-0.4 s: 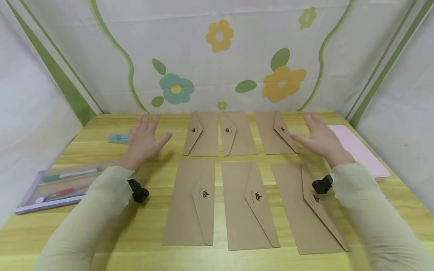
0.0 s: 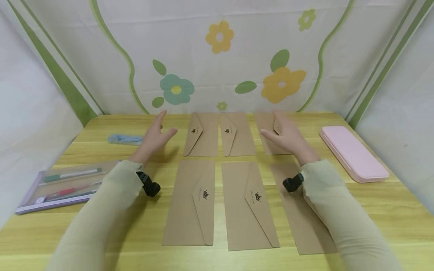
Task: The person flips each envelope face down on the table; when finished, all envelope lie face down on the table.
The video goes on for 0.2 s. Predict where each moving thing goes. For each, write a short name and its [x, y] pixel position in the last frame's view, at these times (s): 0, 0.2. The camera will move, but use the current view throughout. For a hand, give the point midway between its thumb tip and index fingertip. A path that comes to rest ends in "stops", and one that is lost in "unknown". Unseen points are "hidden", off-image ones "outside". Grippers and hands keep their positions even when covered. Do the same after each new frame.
right hand: [269, 119] [252, 120]

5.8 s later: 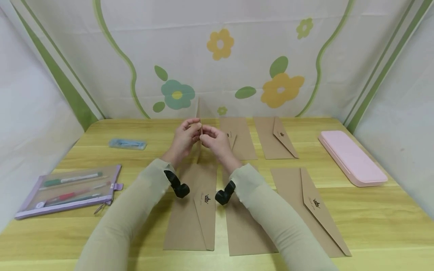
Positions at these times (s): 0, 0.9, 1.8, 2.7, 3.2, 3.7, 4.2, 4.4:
brown paper envelope: [199, 124] [202, 126] [200, 128] [199, 139] stops
left hand: [200, 121] [185, 128] [184, 132] [185, 143] [185, 145] [185, 142] [198, 136] [206, 137]
right hand: [200, 131] [216, 130] [215, 135] [211, 146] [211, 154] [211, 144] [228, 138] [237, 138]

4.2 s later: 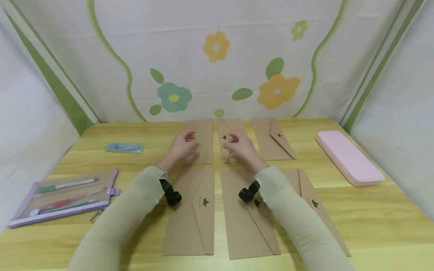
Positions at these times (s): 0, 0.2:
right hand: [226, 139] [235, 140]

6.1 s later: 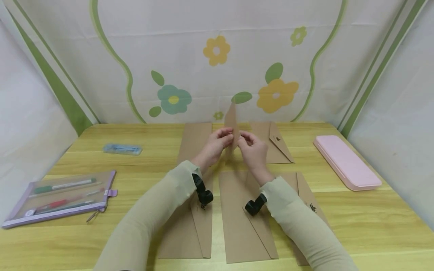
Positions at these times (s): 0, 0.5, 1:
left hand: [234, 132] [230, 137] [223, 137]
right hand: [240, 135] [254, 132] [257, 133]

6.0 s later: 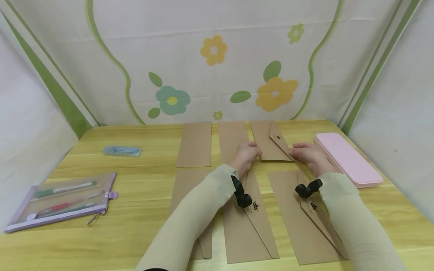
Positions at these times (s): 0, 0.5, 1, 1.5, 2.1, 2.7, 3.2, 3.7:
brown paper envelope: [271, 142] [270, 139] [267, 138] [261, 134] [261, 132] stops
left hand: [261, 148] [264, 144] [266, 141] [263, 134] [267, 131] [269, 131] [271, 131] [273, 132]
right hand: [292, 149] [291, 148] [285, 150] [274, 149] [271, 147] [272, 141] [271, 144] [279, 143]

